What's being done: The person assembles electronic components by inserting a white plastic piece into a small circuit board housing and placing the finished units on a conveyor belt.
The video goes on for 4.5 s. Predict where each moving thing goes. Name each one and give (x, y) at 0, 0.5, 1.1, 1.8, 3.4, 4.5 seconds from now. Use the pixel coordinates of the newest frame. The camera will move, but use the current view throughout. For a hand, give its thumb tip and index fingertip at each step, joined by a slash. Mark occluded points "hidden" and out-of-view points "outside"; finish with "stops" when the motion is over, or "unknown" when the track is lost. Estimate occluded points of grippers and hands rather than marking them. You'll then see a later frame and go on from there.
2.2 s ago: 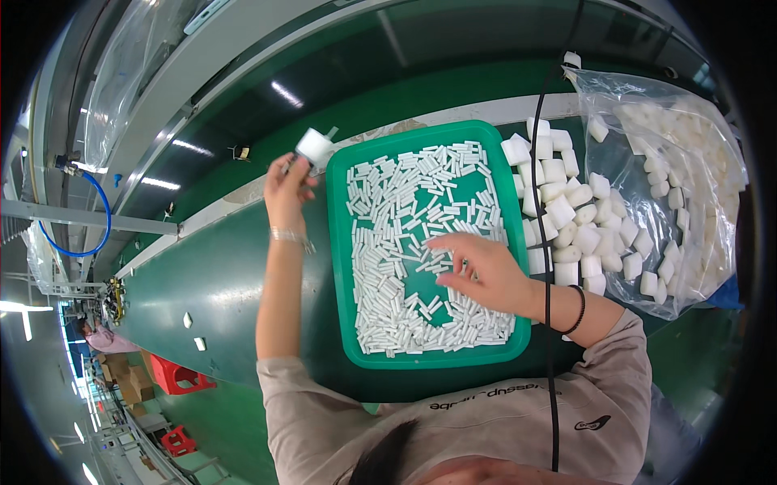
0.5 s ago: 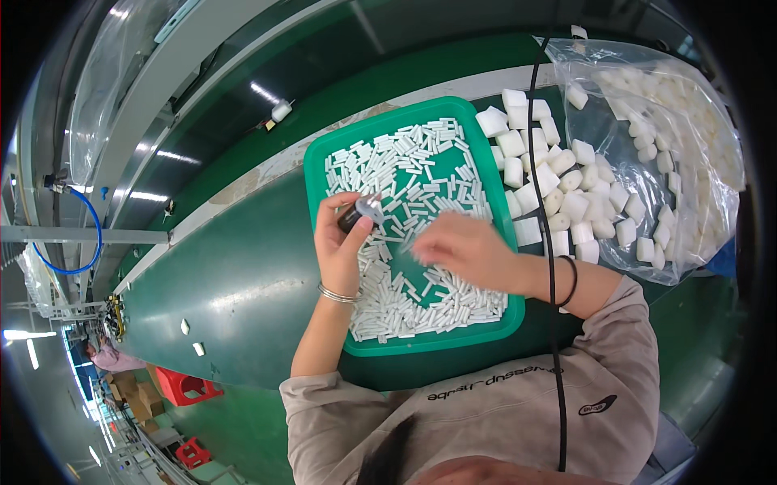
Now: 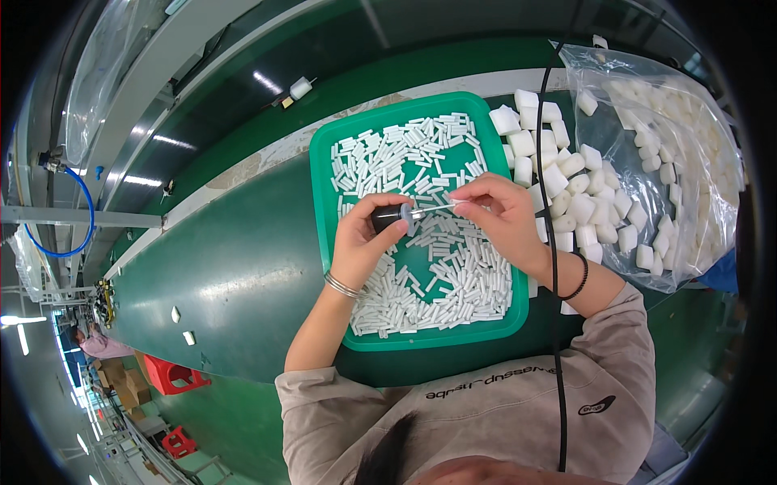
circuit board with grey housing: (392, 218) (394, 218) (409, 235) (401, 220) (383, 219) (392, 234)
white foam block: hidden hidden hidden hidden (433, 202) (421, 221)
small white tube: (459, 204) (453, 207) (436, 229) (424, 213) (413, 197) hidden
left hand: (407, 220)/(404, 195) (406, 220)/(405, 198) (427, 244)/(420, 214) (416, 229)/(404, 207) (407, 222)/(398, 198) (424, 235)/(415, 207)
right hand: (462, 205)/(456, 192) (463, 208)/(459, 195) (454, 230)/(454, 219) (499, 138)/(511, 83) (449, 204)/(450, 181) (438, 236)/(446, 208)

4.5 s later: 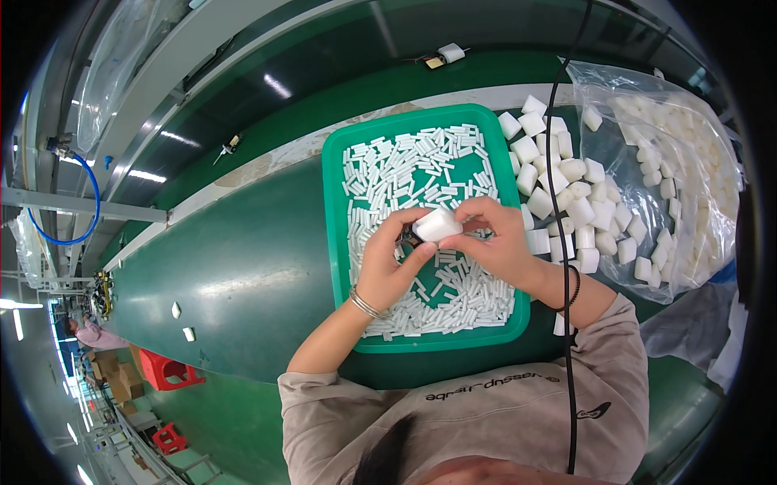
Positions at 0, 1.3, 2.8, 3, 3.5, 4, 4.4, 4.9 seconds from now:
circuit board with grey housing: (410, 235) (259, 139) stops
circuit board with grey housing: (229, 145) (261, 108) (371, 197) (370, 197) (403, 231) (396, 222) (396, 219) (394, 227)
white foam block: (437, 224) (251, 129) stops
small white tube: hidden hidden (435, 239) (437, 238) (439, 230) stops
left hand: (433, 240)/(425, 213) (261, 112)/(252, 116) (375, 211)/(377, 182) (374, 211)/(375, 184) (429, 244)/(413, 219) (418, 235)/(403, 214) (414, 230)/(402, 207) (415, 238)/(401, 212)
right hand: (446, 242)/(455, 215) (440, 289)/(443, 277) (445, 241)/(436, 225) (446, 240)/(437, 226) (454, 233)/(452, 220) (484, 207)/(483, 179) (549, 181)/(558, 163) (457, 225)/(448, 193)

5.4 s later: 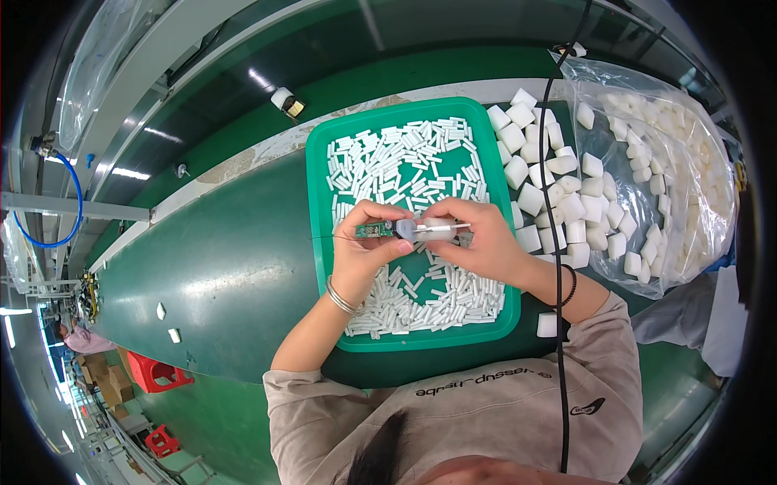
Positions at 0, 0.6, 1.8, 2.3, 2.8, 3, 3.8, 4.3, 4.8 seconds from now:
circuit board with grey housing: (385, 229) (376, 225) (383, 232) (252, 141) (241, 116) (241, 116) (241, 116) (245, 124) (250, 121)
circuit board with grey housing: (181, 171) (181, 171) (181, 171) (181, 171) hidden hidden hidden hidden (263, 105)
white foam block: (435, 229) (438, 218) (426, 224) (274, 128) (251, 103) (251, 103) (251, 103) (253, 109) (243, 96)
small white tube: (438, 228) (420, 212) hidden hidden hidden hidden hidden hidden hidden
left hand: (413, 241)/(398, 213) (399, 231)/(375, 208) (418, 238)/(394, 218) (264, 131)/(257, 132) (229, 140)/(215, 139) (205, 140)/(187, 140) (233, 92)/(221, 97) (250, 128)/(255, 103) (248, 102)/(259, 100)
right hand: (434, 244)/(428, 220) (442, 229)/(438, 200) (440, 235)/(450, 214) (431, 246)/(425, 229) (428, 252)/(428, 242) (428, 251)/(428, 241) (427, 261)/(424, 253) (426, 265)/(423, 257) (433, 275)/(430, 270)

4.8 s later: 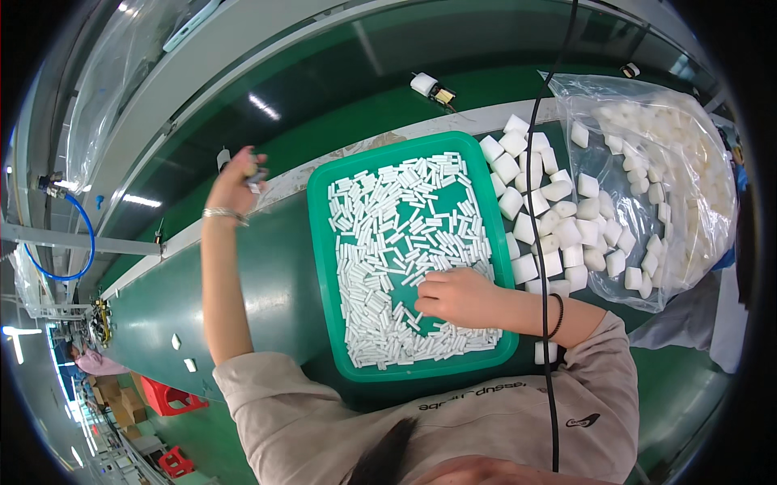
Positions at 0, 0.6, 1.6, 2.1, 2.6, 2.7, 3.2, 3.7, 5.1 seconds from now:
circuit board with grey housing: (255, 177) (361, 248) (344, 246) (346, 249) (353, 261) (353, 262) (377, 270) (383, 279) (363, 269)
left hand: (246, 148)/(256, 144) (350, 229)/(354, 213) (346, 246)/(349, 222) (354, 249)/(356, 223) (376, 261)/(366, 233) (379, 265)/(367, 236) (409, 278)/(394, 247) (421, 285)/(406, 255) (371, 250)/(367, 227)
right hand: (433, 308)/(430, 303) (428, 279)/(427, 253) (429, 269)/(430, 261) (428, 272)/(428, 266) (429, 274)/(430, 266) (430, 273)/(431, 266) (428, 274)/(425, 261) (434, 265)/(432, 257) (437, 287)/(421, 246)

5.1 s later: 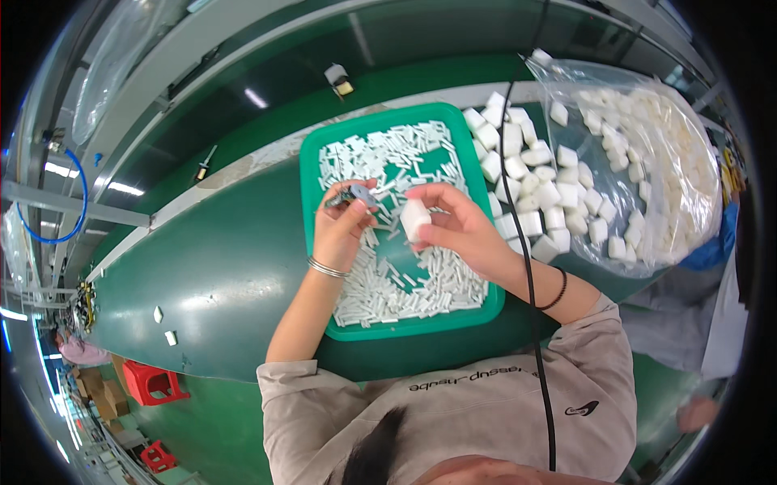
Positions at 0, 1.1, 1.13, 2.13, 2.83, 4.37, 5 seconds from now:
circuit board with grey housing: (356, 196) (346, 183) (346, 183) (353, 193) (358, 196) (228, 124) (228, 124)
circuit board with grey housing: (203, 171) (203, 171) (203, 171) (203, 171) (203, 171) (298, 115) (360, 170)
white foam block: (415, 219) (387, 180) (385, 179) (374, 172) (378, 175) (224, 115) (224, 115)
left hand: (362, 196)/(359, 179) (385, 214)/(375, 190) (384, 214)/(375, 190) (394, 222)/(370, 204) (393, 219)/(376, 193) (306, 118)/(286, 114) (380, 199)/(360, 169)
right hand: (425, 228)/(411, 191) (409, 218)/(400, 197) (410, 216)/(400, 196) (414, 211)/(414, 178) (416, 205)/(422, 192) (407, 249)/(405, 239) (420, 188)/(417, 176)

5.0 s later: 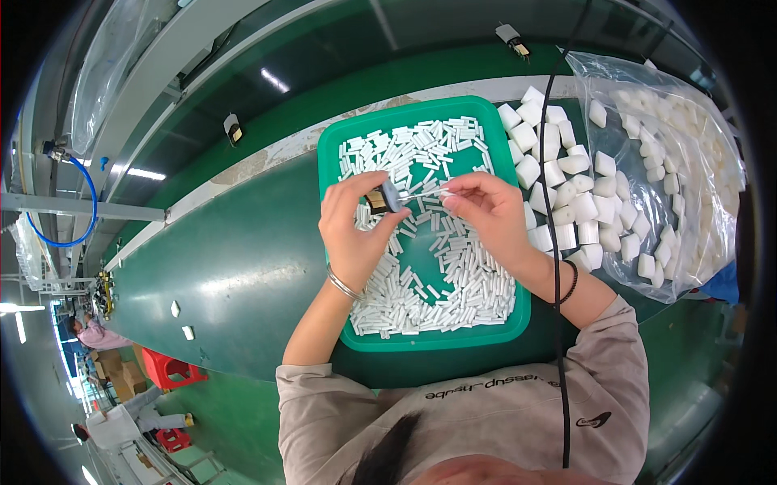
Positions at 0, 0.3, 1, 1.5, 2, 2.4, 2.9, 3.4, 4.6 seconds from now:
circuit board with grey housing: (382, 198) (375, 201) (407, 222) (387, 212) (384, 200) (382, 197) (399, 213) (395, 220) (392, 221)
white foam block: hidden hidden hidden hidden hidden (523, 143) (447, 200) (436, 212) (425, 215)
small white tube: (446, 192) (450, 193) (428, 220) (412, 207) (397, 195) (384, 185) (422, 202) hidden hidden
left hand: (405, 207)/(385, 175) (395, 205)/(378, 177) (401, 221)/(412, 198) (416, 217)/(384, 183) (391, 200)/(384, 174) (390, 204)/(373, 180) (411, 219)/(395, 188) (421, 227)/(400, 204) (421, 225)/(413, 196)
right hand: (449, 198)/(446, 183) (452, 198)/(448, 185) (452, 229)/(446, 221) (543, 158)/(535, 150) (541, 170)/(535, 152) (541, 149)/(535, 129) (455, 208)/(457, 193) (444, 227)/(456, 193) (439, 224)/(443, 201)

